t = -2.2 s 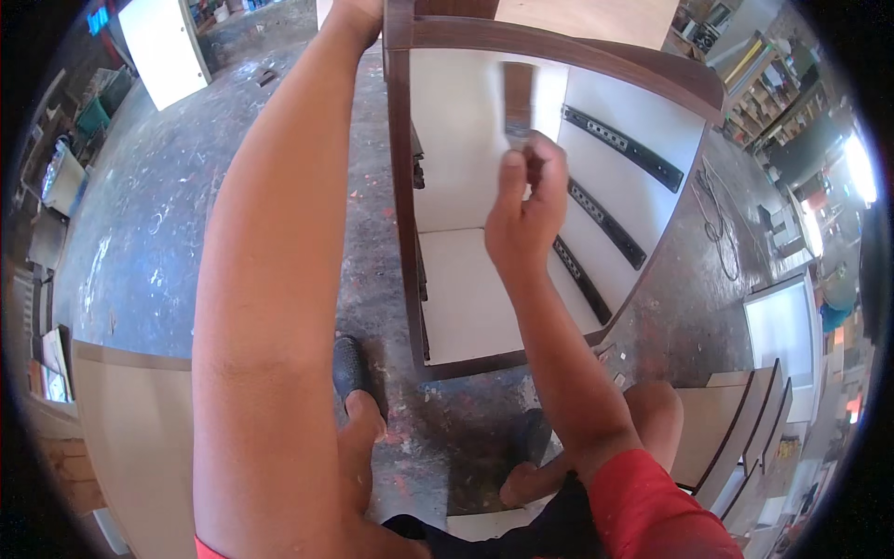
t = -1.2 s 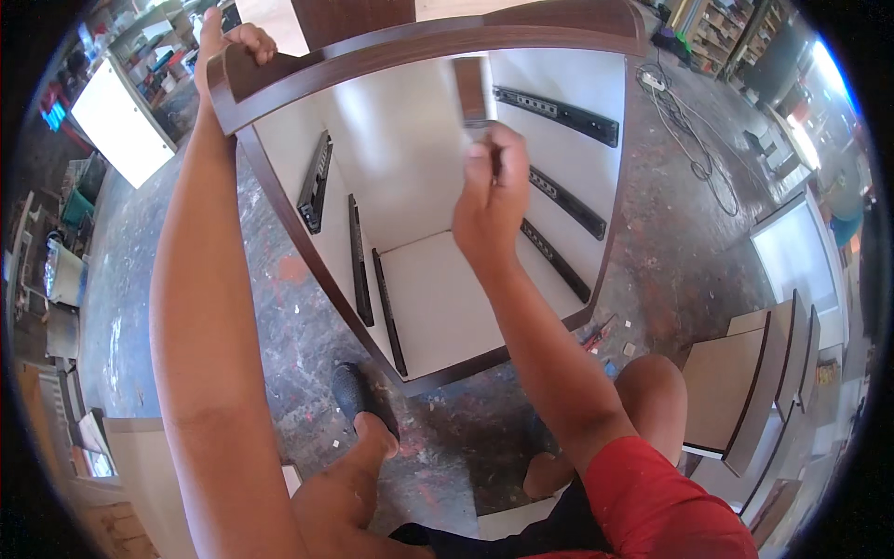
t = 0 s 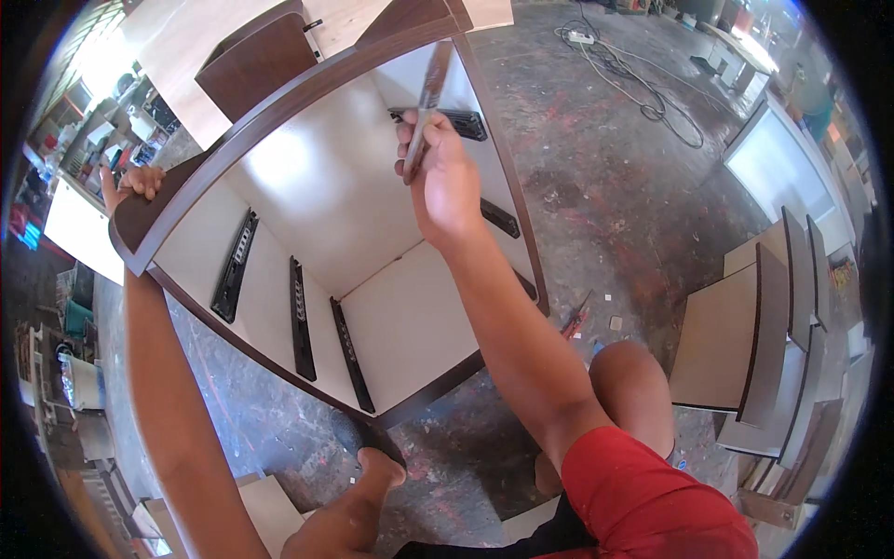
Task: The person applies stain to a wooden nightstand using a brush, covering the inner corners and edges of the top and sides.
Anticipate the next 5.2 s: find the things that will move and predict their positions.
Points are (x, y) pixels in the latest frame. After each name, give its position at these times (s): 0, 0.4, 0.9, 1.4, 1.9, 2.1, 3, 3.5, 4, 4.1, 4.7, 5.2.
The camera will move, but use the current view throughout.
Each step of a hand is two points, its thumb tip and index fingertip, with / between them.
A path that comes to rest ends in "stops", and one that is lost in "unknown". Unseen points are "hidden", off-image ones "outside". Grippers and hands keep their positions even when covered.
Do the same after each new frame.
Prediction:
flat paint brush: (425, 112) (377, 135) (342, 165) (300, 192) (231, 256) (253, 253) (237, 289) (234, 283) (225, 288) (220, 283) (231, 281) (225, 289)
dark brown wooden nightstand: (356, 224) (355, 226) (352, 229) (347, 236) (355, 228) (354, 221) (313, 220) (316, 213) (315, 213) (317, 213) (328, 207) (327, 216)
left hand: (109, 164)/(137, 192) (110, 166)/(141, 192) (110, 166)/(144, 188) (114, 159)/(150, 180) (118, 149)/(165, 168) (119, 145)/(171, 158) (129, 133)/(178, 140) (133, 128)/(184, 132) (129, 130)/(182, 132) (129, 130)/(183, 131) (138, 121)/(189, 113) (132, 129)/(182, 123)
right hand: (425, 123)/(404, 118) (391, 156)/(367, 153) (350, 185)/(330, 183) (301, 220)/(293, 207) (253, 264)/(247, 254) (268, 265)/(262, 251) (251, 317)/(255, 293) (246, 310)/(249, 287) (235, 314)/(243, 292) (229, 309)/(238, 287) (243, 312)/(252, 285) (236, 319)/(245, 292)

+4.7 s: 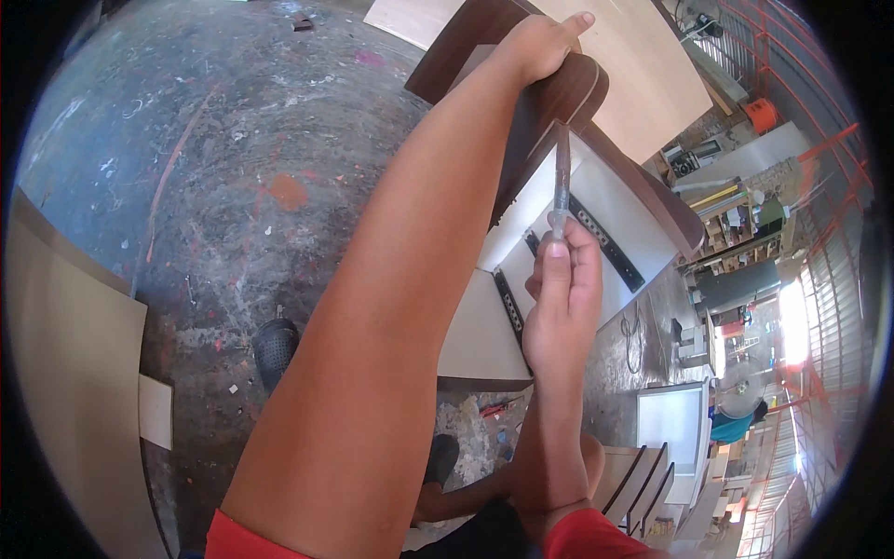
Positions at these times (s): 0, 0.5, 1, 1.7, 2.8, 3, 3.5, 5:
flat paint brush: (560, 210) (555, 208) (556, 195) (635, 267) (646, 252) (643, 261) (654, 268) (693, 404)
dark brown wooden nightstand: (562, 224) (559, 228) (561, 222) (534, 246) hidden hidden hidden (561, 275)
left hand: (589, 19)/(573, 57) (582, 12)/(569, 54) (588, 14)/(576, 55) (529, 1)/(512, 40) unknown
right hand: (558, 240)/(552, 225) (554, 239)/(546, 222) (560, 226)/(551, 210) (630, 291)/(620, 273) (639, 272)/(631, 256) (639, 278)/(631, 263) (651, 285)/(642, 269) (687, 415)/(686, 395)

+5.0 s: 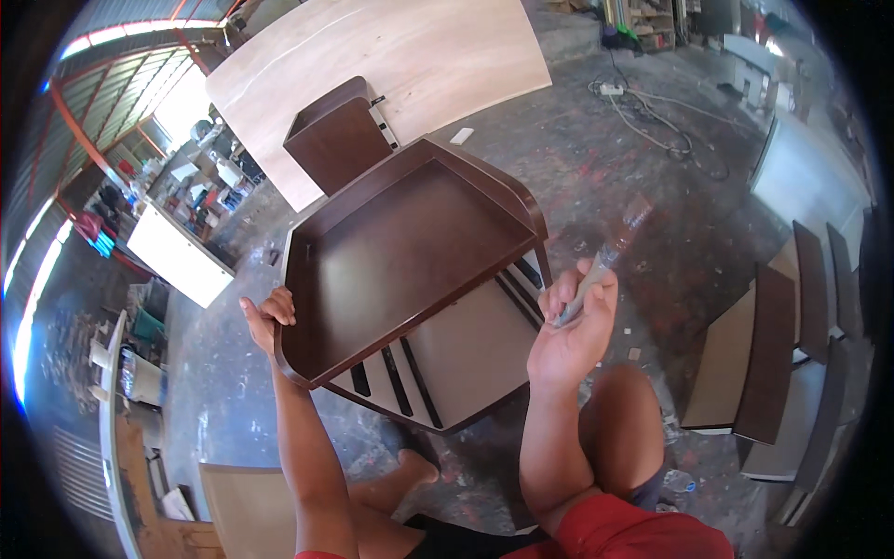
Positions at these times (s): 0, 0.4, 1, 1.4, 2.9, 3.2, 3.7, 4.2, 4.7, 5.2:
flat paint brush: (603, 260) (677, 292) (703, 385) (684, 445) (653, 440) (654, 435) (657, 441) (659, 440) (661, 440) (655, 403)
dark brown wooden nightstand: (416, 286) (434, 306) (427, 317) (417, 316) (406, 317) (405, 314) (401, 309) stops
left hand: (238, 302)/(281, 324) (261, 347)/(307, 363) (256, 327)/(288, 351) (282, 317)/(273, 297) (270, 309)/(259, 296) (264, 297)/(255, 286) (265, 284)/(257, 273) (261, 282)/(255, 271) (271, 285)/(264, 278) (277, 281)/(268, 279)
right hand: (597, 285)/(580, 263) (664, 321)/(658, 298) (704, 407)/(711, 398) (689, 454)/(692, 449) (655, 457)/(660, 454) (656, 449)/(657, 449) (656, 454)/(663, 451) (658, 455)/(664, 451) (657, 454)/(663, 448) (666, 434)/(671, 434)

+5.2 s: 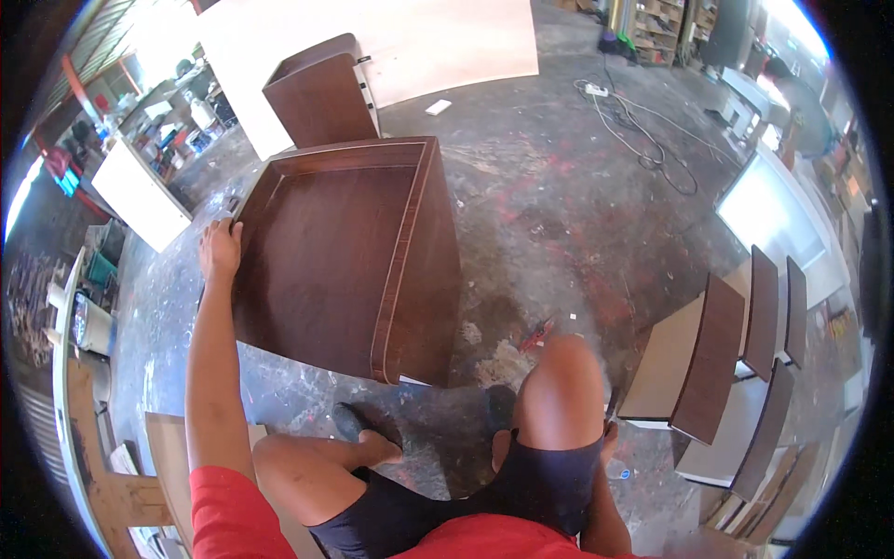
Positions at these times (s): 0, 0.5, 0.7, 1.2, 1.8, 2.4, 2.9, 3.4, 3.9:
flat paint brush: (592, 388) (577, 293) (450, 315) (393, 338) (441, 345) (550, 297) (571, 361) (566, 376) (523, 451)
dark brown wooden nightstand: (349, 266) (335, 275) (325, 277) (318, 287) (318, 285) (332, 316) (343, 330) (351, 352) (359, 378)
left hand: (237, 223)/(228, 221) (235, 223)/(228, 220) (234, 219)/(226, 215) (242, 208)/(234, 206) (238, 205)/(226, 203) (237, 216)/(213, 223) (242, 221)/(214, 230) (246, 235)/(214, 243) (259, 235)/(229, 244)
right hand: (601, 422)/(606, 423) (538, 316)/(538, 318) (424, 337)/(431, 320) (372, 363)/(386, 335) (412, 356)/(426, 331) (545, 317)/(530, 302) (567, 388)/(563, 383) (573, 390)/(556, 387) (542, 458)/(525, 463)

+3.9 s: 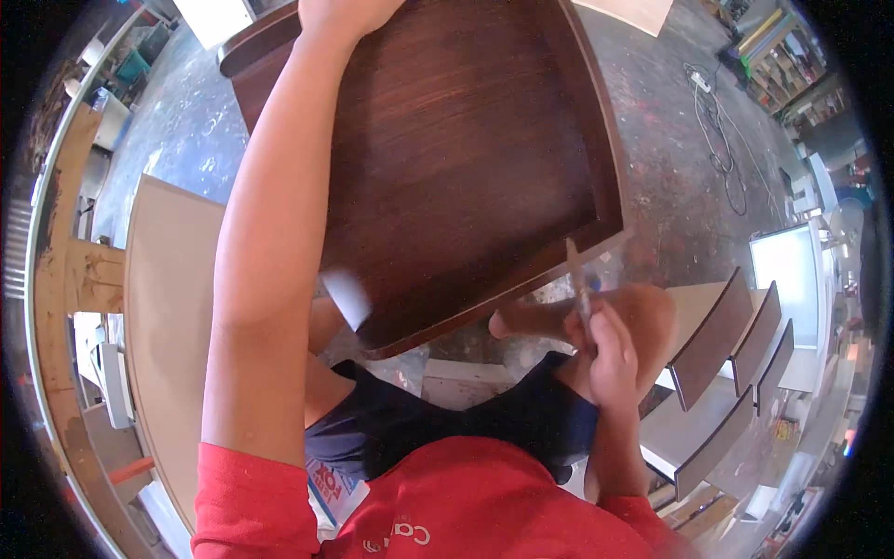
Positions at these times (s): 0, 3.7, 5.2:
flat paint brush: (581, 296) (521, 376) (605, 333)
dark brown wooden nightstand: (440, 154) (450, 232) (457, 187)
right hand: (601, 309)/(573, 314) (544, 393)/(547, 380) (626, 345)/(626, 340)

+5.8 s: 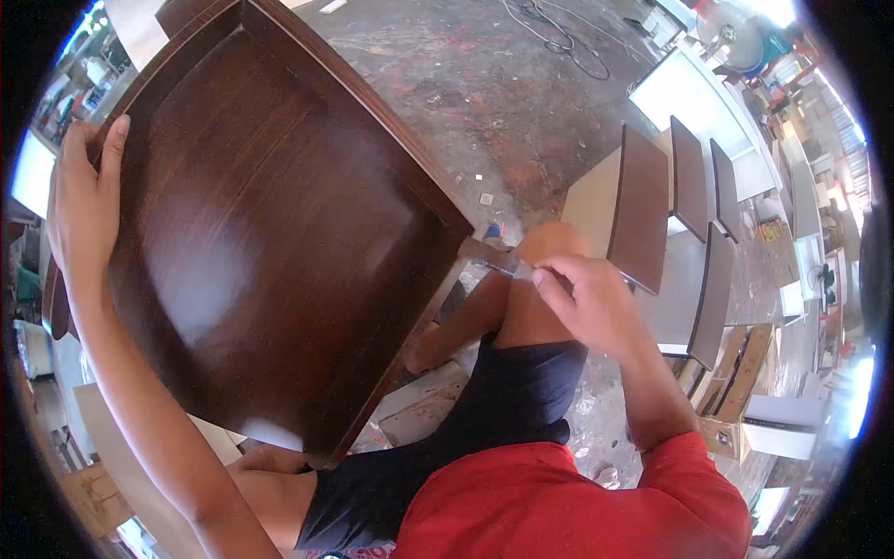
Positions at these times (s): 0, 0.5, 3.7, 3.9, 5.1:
flat paint brush: (517, 267) (531, 265) (438, 378) (503, 296) (523, 184)
dark brown wooden nightstand: (265, 231) (266, 236) hidden hidden (254, 253)
right hand: (542, 275)/(545, 268) (550, 275)/(543, 281) (473, 402)/(476, 392) (516, 333)/(520, 332) (553, 179)/(544, 168)

